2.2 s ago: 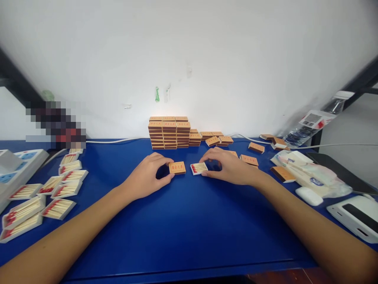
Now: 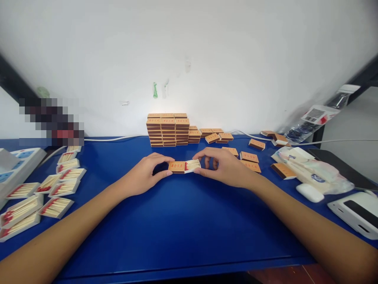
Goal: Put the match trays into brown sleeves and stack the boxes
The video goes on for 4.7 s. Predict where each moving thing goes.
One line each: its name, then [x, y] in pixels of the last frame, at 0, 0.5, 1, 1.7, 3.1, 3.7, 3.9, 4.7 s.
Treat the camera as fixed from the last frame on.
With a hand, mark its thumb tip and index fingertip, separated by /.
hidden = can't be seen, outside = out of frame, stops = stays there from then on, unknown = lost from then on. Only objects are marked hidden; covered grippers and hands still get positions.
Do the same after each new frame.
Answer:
brown matchbox sleeve: [177, 167] [177, 166] [178, 167] [177, 170] [175, 157] [178, 159] [180, 164] [192, 125]
left hand: [173, 171]/[176, 161] [173, 171]/[176, 162] [173, 172]/[177, 163] [177, 177]/[178, 166] [177, 166]/[175, 153] [177, 169]/[176, 153] [179, 174]/[179, 153] [178, 180]/[184, 169]
right hand: [196, 170]/[194, 162] [194, 168]/[194, 161] [194, 172]/[187, 166] [194, 176]/[184, 170] [189, 165]/[185, 150] [184, 172]/[184, 146] [186, 173]/[184, 163] [196, 127]/[194, 122]

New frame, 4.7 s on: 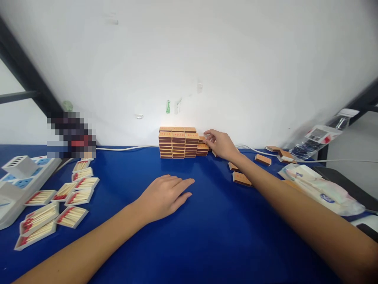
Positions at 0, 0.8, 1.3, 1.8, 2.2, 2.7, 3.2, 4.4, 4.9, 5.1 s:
brown matchbox sleeve: hidden [221, 153] [229, 151] [228, 156] [227, 154] [228, 155] [221, 164] [180, 191] [183, 188] [185, 189]
white tray of matches: [72, 217] [72, 217] [72, 217] [74, 213] [76, 209] [114, 211] [196, 198] [204, 190] stops
white tray of matches: [80, 196] [80, 196] [80, 196] [81, 197] [81, 197] [117, 199] [197, 189] [201, 177] stops
white tray of matches: [87, 183] [87, 183] [87, 183] [87, 184] [86, 185] [121, 185] [192, 177] [202, 169] stops
white tray of matches: [83, 174] [83, 174] [83, 174] [97, 174] [108, 174] [121, 174] [190, 168] [194, 162] stops
left hand: [191, 193]/[196, 183] [109, 182]/[101, 173] [62, 222]/[89, 175] unknown
right hand: [204, 140]/[203, 135] [219, 157]/[220, 150] [221, 157]/[226, 150] [222, 161]/[227, 154] [222, 160]/[227, 153] [223, 160]/[226, 153] [217, 169]/[221, 161] [211, 202]/[217, 189] [209, 194]/[206, 182] [209, 194]/[206, 182]

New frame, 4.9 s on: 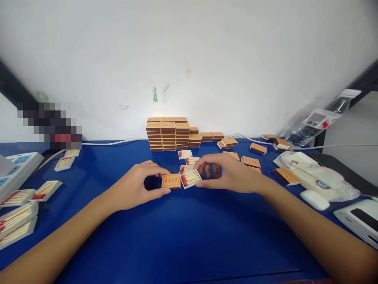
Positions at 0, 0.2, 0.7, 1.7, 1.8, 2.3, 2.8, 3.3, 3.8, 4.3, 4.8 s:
brown matchbox sleeve: [171, 181] [172, 183] [175, 179] [171, 162] [171, 165] [172, 169] [172, 180] [196, 135] stops
brown matchbox sleeve: [229, 141] [229, 141] [229, 141] [229, 141] [229, 141] [229, 141] [229, 141] [228, 141] [227, 141] [226, 142] [178, 179]
left hand: [170, 191]/[173, 177] [171, 192]/[176, 177] [171, 192]/[176, 175] [169, 174]/[166, 160] [169, 175]/[166, 161] [172, 179]/[168, 162] [176, 201]/[170, 168] [173, 184]/[167, 164] [173, 186]/[168, 170] [172, 184]/[166, 172] [176, 202]/[172, 168]
right hand: [197, 186]/[195, 175] [197, 186]/[195, 175] [195, 182]/[195, 171] [192, 167]/[183, 153] [189, 170]/[179, 157] [180, 185]/[179, 158] [179, 187]/[175, 170] [196, 139]/[200, 134] [209, 134]/[210, 136] [219, 142]/[232, 145] [171, 193]/[186, 177]

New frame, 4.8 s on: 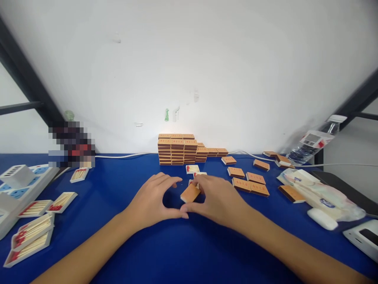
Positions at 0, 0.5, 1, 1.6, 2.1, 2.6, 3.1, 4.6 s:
white tray of matches: [197, 185] [196, 185] [197, 186] [197, 188] [198, 189] [198, 188] [197, 182] [191, 170]
brown matchbox sleeve: [190, 193] [175, 201] [179, 194] [180, 189] [180, 190] [182, 189] [183, 186] [182, 174]
left hand: [189, 216]/[183, 182] [183, 216]/[183, 186] [180, 204]/[181, 182] [176, 196]/[176, 189] [175, 195]/[177, 185] [177, 194]/[181, 183] [178, 191]/[182, 180] [178, 182]/[176, 169]
right hand: [183, 207]/[197, 192] [198, 190]/[201, 185] [202, 191]/[205, 186] [204, 194]/[207, 187] [203, 195]/[203, 187] [203, 194]/[199, 185] [201, 186]/[200, 180] [205, 180]/[197, 164]

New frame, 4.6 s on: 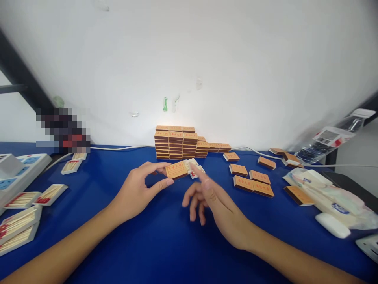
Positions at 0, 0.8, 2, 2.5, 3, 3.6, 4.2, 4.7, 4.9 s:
brown matchbox sleeve: [176, 170] [185, 185] [179, 186] [185, 186] [207, 144] [201, 136] stops
brown matchbox sleeve: [213, 144] [213, 144] [213, 144] [213, 144] hidden hidden [216, 143] [207, 161] [183, 189]
left hand: [172, 179]/[172, 165] [179, 191]/[181, 177] [176, 194]/[177, 189] [174, 189]/[176, 186] [169, 185]/[173, 176] [169, 187]/[174, 180] [170, 187]/[174, 180] [176, 190]/[176, 176] [181, 200]/[177, 180]
right hand: [202, 178]/[194, 160] [186, 191]/[183, 178] [186, 193]/[182, 186] [189, 186]/[186, 174] [209, 151]/[211, 142] [207, 137]/[208, 138] [214, 146]/[213, 145] [211, 164]/[209, 164] [187, 195]/[186, 192]

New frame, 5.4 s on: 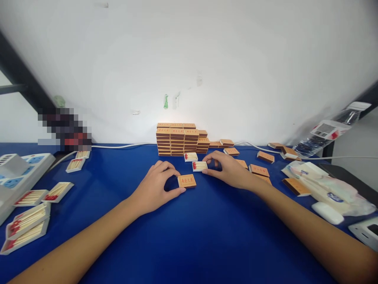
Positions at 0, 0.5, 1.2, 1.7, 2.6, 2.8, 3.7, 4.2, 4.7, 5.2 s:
white tray of matches: [200, 166] [202, 176] [203, 176] [202, 173] [194, 160] hidden hidden hidden hidden hidden
brown matchbox sleeve: [187, 181] [183, 177] [184, 178] [185, 176] [181, 165] [183, 165] [206, 145] [204, 138] stops
brown matchbox sleeve: [226, 142] [226, 142] [226, 142] [226, 142] [226, 142] [226, 142] hidden hidden [227, 142] [181, 185]
left hand: [184, 189]/[182, 179] [178, 185]/[179, 175] [180, 185]/[181, 175] [180, 184]/[181, 175] [177, 174]/[175, 163] [178, 175]/[176, 163] [181, 182]/[180, 170] [178, 184]/[182, 177] [177, 184]/[181, 177] [183, 195]/[179, 179]
right hand: [204, 170]/[204, 164] [206, 180]/[200, 172] [205, 178]/[201, 170] [203, 177]/[201, 169] [210, 169]/[203, 155] [209, 170]/[199, 157] [208, 152]/[210, 143] [206, 140]/[209, 134] [223, 141]/[232, 142] [185, 181]/[190, 177]

